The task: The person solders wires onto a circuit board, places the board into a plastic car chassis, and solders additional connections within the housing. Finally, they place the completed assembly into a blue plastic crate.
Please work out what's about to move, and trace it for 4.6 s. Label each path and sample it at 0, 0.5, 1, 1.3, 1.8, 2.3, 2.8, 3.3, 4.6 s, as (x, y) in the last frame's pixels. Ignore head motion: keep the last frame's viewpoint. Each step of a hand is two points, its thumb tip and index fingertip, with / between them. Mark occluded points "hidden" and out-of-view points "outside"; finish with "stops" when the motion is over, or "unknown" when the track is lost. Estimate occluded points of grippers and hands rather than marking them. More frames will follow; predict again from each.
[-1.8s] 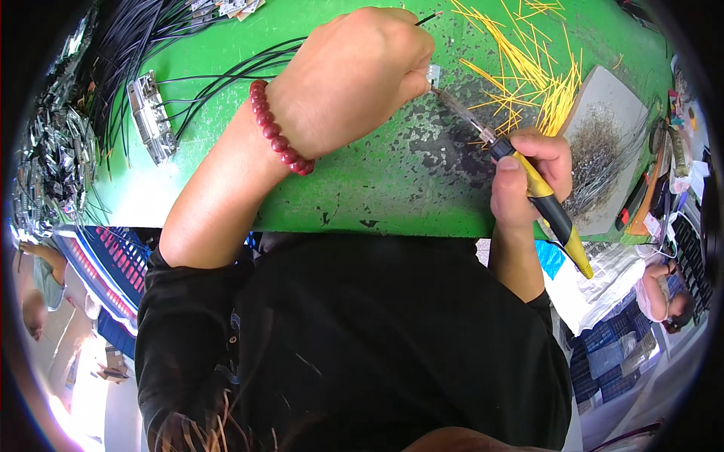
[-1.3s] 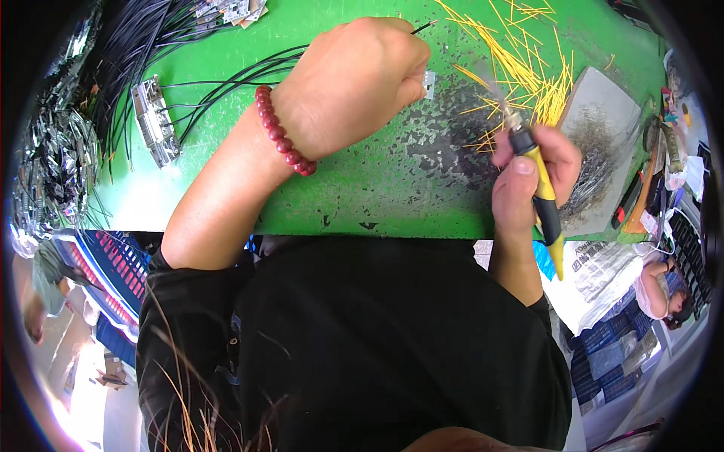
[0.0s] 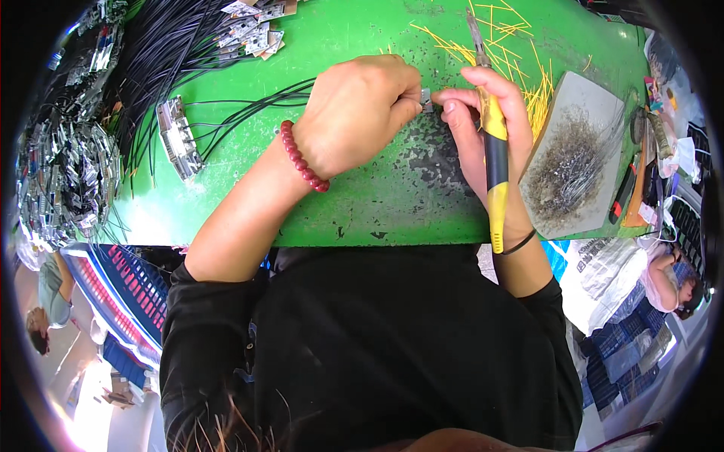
yellow and black soldering iron: (494, 130) (485, 126) (533, 177) (521, 182) (522, 183) (523, 178) (530, 174) (530, 166) (542, 164)
left hand: (411, 102)/(404, 99) (409, 99)/(400, 95) (405, 98)/(397, 100) (403, 96)/(397, 98) (402, 95)/(398, 96) (401, 94)/(398, 95) (413, 95)/(396, 94) (420, 88)/(401, 88) (407, 94)/(390, 93)
right hand: (446, 103)/(461, 72) (447, 101)/(457, 69) (527, 162)/(523, 121) (491, 164)/(507, 146) (493, 166)/(510, 149) (499, 163)/(513, 146) (499, 152)/(512, 139) (498, 144)/(510, 132) (509, 144)/(529, 112)

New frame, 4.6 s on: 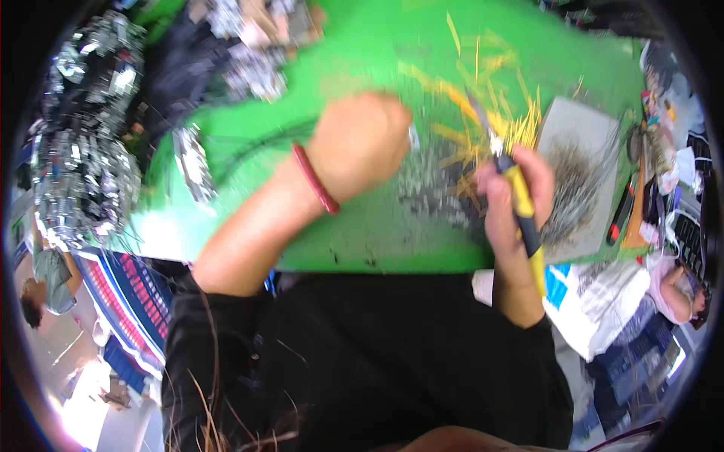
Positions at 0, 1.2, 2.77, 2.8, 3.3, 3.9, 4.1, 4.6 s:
yellow and black soldering iron: (517, 194) (535, 216) (499, 109) (497, 109) (508, 83) (450, 46) (540, 158) (487, 176)
black plastic car chassis: hidden hidden (395, 112) (394, 110) (370, 99) (363, 42) (368, 54) (368, 54)
right hand: (485, 178)/(505, 146) (513, 182)/(518, 164) (469, 59)/(443, 27) (466, 62)/(442, 30) (469, 43)/(457, 6) (434, 20)/(406, 3) (500, 104)/(506, 86) (437, 147)/(459, 119)

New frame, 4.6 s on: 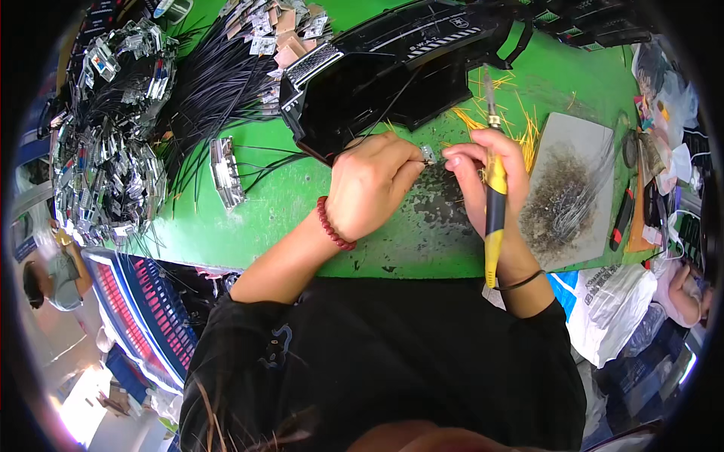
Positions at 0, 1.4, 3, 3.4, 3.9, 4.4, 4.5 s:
yellow and black soldering iron: (496, 184) (495, 194) (480, 201) (485, 195) (488, 186) (482, 179) (476, 179)
right hand: (451, 159)/(470, 133) (454, 171)/(467, 145) (445, 177)/(454, 158) (450, 175)/(462, 149) (446, 170)/(461, 138) (441, 165)/(448, 133) (437, 166)/(445, 135)

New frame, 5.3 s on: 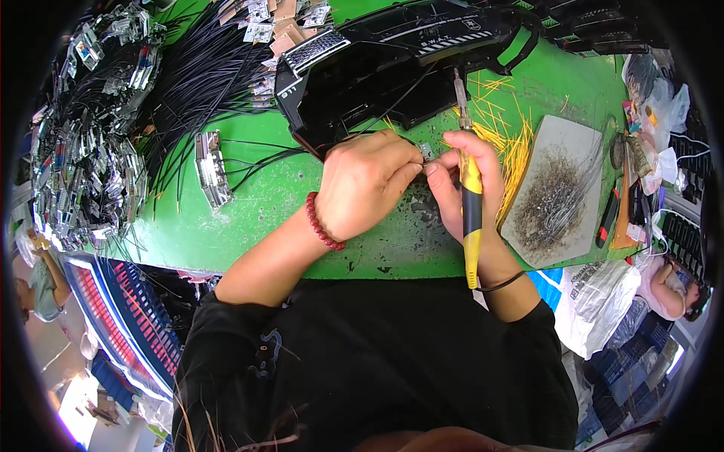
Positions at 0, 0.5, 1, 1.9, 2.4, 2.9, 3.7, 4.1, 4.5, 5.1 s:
yellow and black soldering iron: (471, 182) (450, 180) (448, 184) (592, 265) (586, 249) (588, 247) (524, 234) (505, 217) stops
small circuit board: (425, 151) (425, 155) (427, 160) (429, 168) stops
right hand: (430, 165)/(446, 135) (431, 171)/(430, 142) (426, 175)/(433, 142) (591, 249)/(593, 236) (579, 225)/(584, 227) (581, 222)/(586, 225) (500, 218)/(513, 209) (477, 202)/(490, 193) stops

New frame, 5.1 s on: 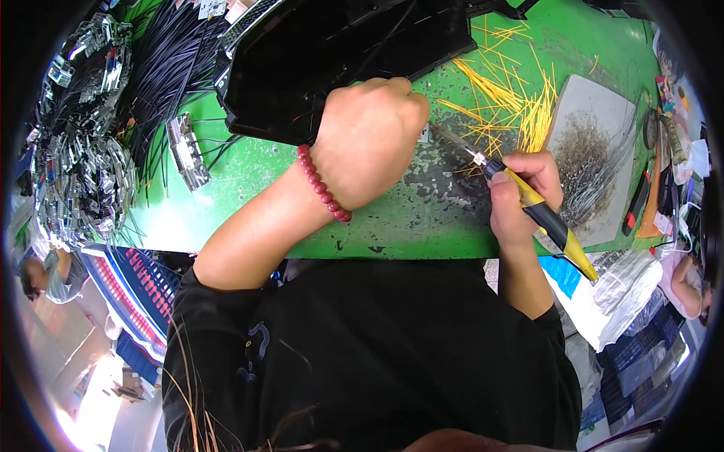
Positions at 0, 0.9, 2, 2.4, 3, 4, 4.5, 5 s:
yellow and black soldering iron: (525, 194) (517, 190) (466, 182) (456, 172) (519, 202) (505, 202) (504, 202) (516, 205)
right hand: (491, 174)/(508, 165) (487, 173)/(505, 163) (447, 157)/(438, 151) (441, 156)/(427, 139) (500, 188)/(501, 141) (473, 185)/(489, 170) (474, 183)/(490, 170) (487, 185)/(502, 172)

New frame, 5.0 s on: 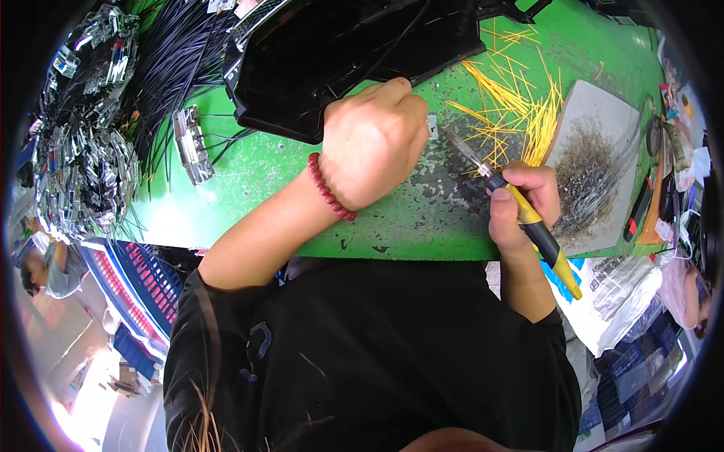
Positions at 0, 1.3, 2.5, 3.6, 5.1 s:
yellow and black soldering iron: (521, 208) (489, 175) (473, 184) (529, 203) (507, 197)
small circuit board: (432, 127) (443, 132) (444, 127) stops
right hand: (493, 187)/(508, 175) (450, 147)/(469, 122) (458, 157)/(452, 145) (466, 178)/(508, 141) (448, 186)/(471, 154)

